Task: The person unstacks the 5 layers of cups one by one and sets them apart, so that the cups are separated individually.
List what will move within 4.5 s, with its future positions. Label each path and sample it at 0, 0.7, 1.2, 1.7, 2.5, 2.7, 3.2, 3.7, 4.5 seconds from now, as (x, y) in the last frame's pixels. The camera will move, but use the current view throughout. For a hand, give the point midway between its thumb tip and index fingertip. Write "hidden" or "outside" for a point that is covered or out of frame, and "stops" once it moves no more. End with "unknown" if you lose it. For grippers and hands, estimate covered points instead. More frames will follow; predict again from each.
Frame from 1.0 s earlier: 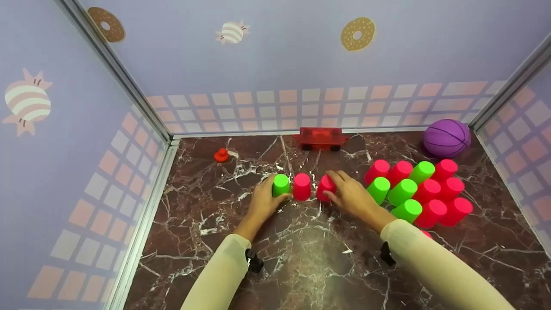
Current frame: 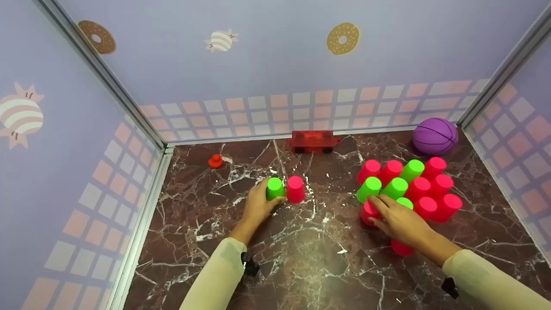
pink plastic cup: (295, 189) (295, 189) (295, 189) (295, 189) (295, 189) (295, 189) (295, 188) (295, 188) (338, 167)
right hand: (365, 204) (368, 203) (365, 197) (329, 183) (294, 177) (290, 177) (288, 178) (288, 178) (331, 156)

